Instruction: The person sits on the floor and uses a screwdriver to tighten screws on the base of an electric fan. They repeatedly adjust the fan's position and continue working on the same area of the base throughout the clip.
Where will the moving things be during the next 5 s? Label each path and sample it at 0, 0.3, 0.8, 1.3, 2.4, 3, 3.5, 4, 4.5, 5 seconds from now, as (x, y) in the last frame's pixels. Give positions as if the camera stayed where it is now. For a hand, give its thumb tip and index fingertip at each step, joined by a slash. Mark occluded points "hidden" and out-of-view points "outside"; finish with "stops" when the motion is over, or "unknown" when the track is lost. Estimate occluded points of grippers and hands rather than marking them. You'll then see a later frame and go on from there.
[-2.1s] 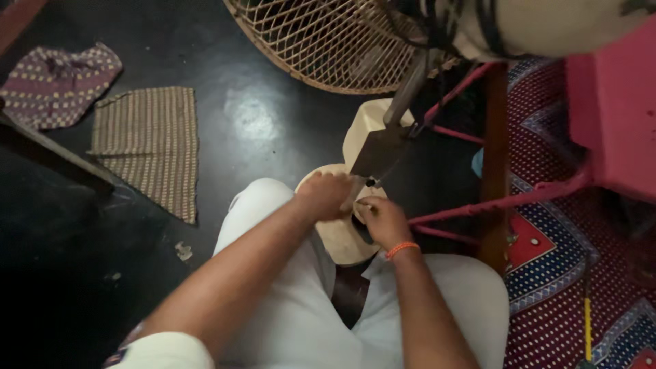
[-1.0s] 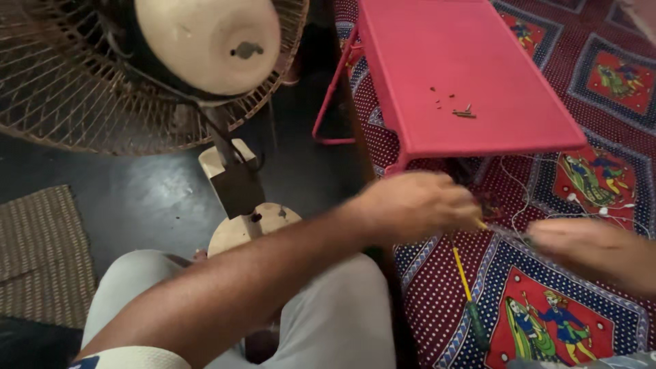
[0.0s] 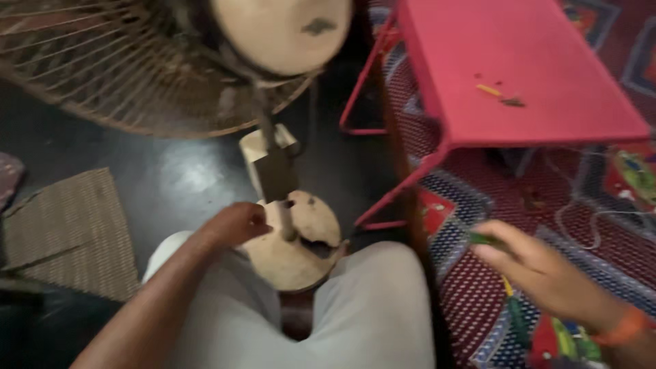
small green-handled screwdriver: (482, 240) (305, 213) (276, 223) stops
left hand: (271, 231)/(262, 225) (261, 213)/(240, 166) (265, 211)/(243, 163) stops
right hand: (481, 251)/(472, 241) (296, 214)/(302, 217) (276, 227)/(285, 228) (274, 224)/(282, 229) (277, 225)/(281, 233) (274, 224)/(281, 229) (270, 227)/(280, 229) (270, 224)/(277, 229) (270, 221)/(279, 226) (269, 226)/(280, 226)

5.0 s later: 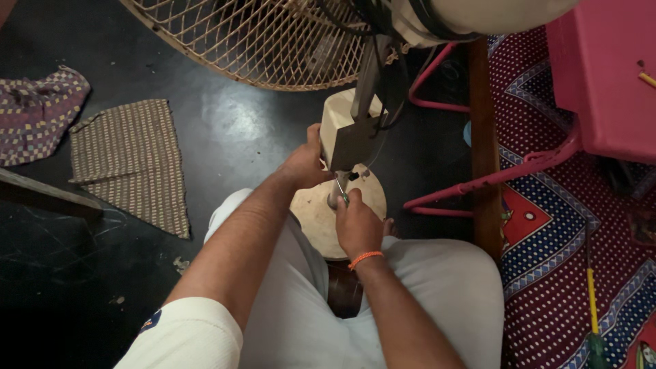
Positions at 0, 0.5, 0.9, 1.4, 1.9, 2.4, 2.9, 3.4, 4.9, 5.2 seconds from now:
small green-handled screwdriver: (344, 195) (344, 194) (345, 195) (343, 195) (340, 193) (340, 193) (339, 193) (340, 192) outside outside
cream pedestal fan with switch box: (352, 130) (352, 132) (352, 132) (350, 130) (352, 130) (352, 130) (352, 131) (353, 130) (347, 136) (366, 140)
left hand: (334, 176)/(321, 126) (334, 176)/(322, 127) (336, 177)/(322, 128) (335, 173)/(322, 125) (333, 169)/(321, 125) (337, 169)/(321, 126) (337, 168)/(322, 125) (338, 167)/(322, 123) (348, 184)/(317, 132) (344, 180)/(314, 112)
right hand: (339, 199)/(349, 201) (340, 196)/(345, 203) (341, 197)/(345, 205) (337, 198)/(345, 200) (334, 196)/(340, 200) (334, 192)/(340, 195) (337, 189)/(331, 202) (343, 191)/(339, 202) outside outside

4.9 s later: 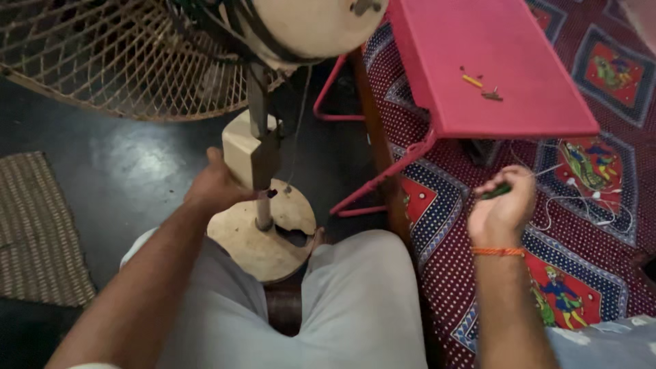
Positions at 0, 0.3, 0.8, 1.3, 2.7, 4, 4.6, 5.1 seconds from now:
small green-handled screwdriver: (509, 186) (562, 123) (496, 82) (489, 75) (491, 78) (369, 149) (300, 194) (299, 190)
cream pedestal fan with switch box: (252, 151) (270, 151) (255, 150) (257, 148) (256, 147) (258, 141) (257, 149) (260, 148)
left hand: (263, 195)/(222, 153) (259, 192)/(213, 135) (264, 179)/(237, 140) (270, 173)/(237, 138) (268, 175)/(241, 135) (273, 174)/(244, 137) (269, 178)/(242, 140) (272, 182)/(244, 139)
right hand: (507, 177)/(511, 173) (538, 121)/(543, 116) (480, 81)/(480, 70) (475, 73)/(480, 68) (473, 79)/(476, 72) (344, 136)/(350, 132) (285, 186)/(286, 182) (284, 182)/(285, 180)

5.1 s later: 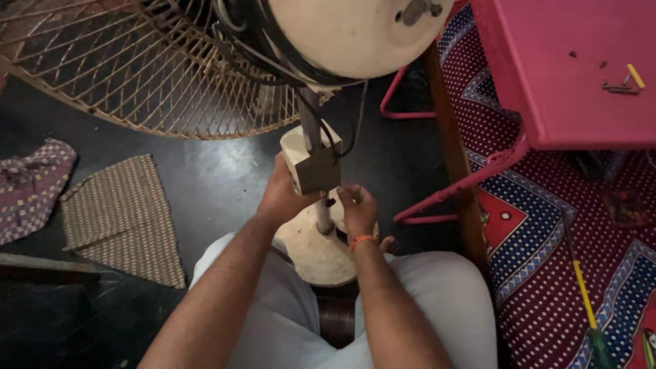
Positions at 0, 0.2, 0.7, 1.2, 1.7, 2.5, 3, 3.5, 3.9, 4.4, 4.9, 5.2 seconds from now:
small green-handled screwdriver: (356, 200) (354, 201) (355, 201) (354, 198) (354, 197) (354, 200) (352, 214) (354, 211) stops
left hand: (323, 195)/(296, 149) (325, 195)/(298, 149) (325, 193)/(295, 150) (325, 192)/(295, 148) (325, 191)/(294, 148) (326, 192)/(300, 148) (324, 195)/(312, 153) (324, 193)/(301, 148) stops
right hand: (340, 190)/(342, 188) (339, 190)/(341, 187) (340, 188)/(341, 190) (341, 186)/(340, 186) (341, 184)/(347, 185) (345, 193)/(349, 194) (345, 210)/(345, 211) (347, 205)/(350, 204) stops

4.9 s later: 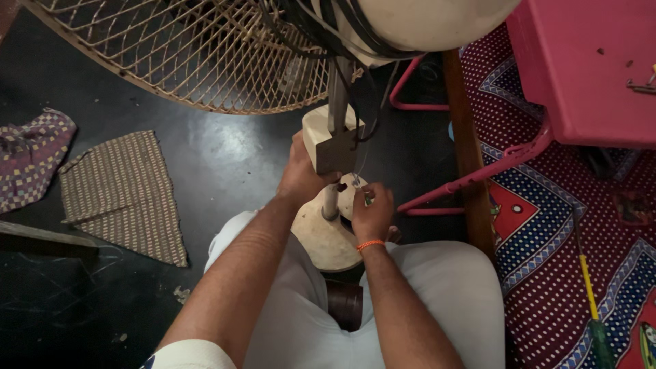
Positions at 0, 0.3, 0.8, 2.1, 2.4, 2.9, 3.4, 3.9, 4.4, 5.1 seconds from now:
small green-handled screwdriver: (366, 196) (366, 196) (366, 192) (364, 191) (363, 194) (367, 185) stops
cream pedestal fan with switch box: (333, 139) (333, 140) (334, 140) (333, 139) (328, 141) (321, 115) (299, 116) (301, 116) stops
left hand: (339, 177)/(316, 128) (340, 177)/(316, 129) (339, 177)/(310, 129) (340, 175)/(310, 129) (325, 216)/(310, 192) (366, 142)/(363, 140) (332, 143)/(327, 141) (333, 150)/(328, 146) stops

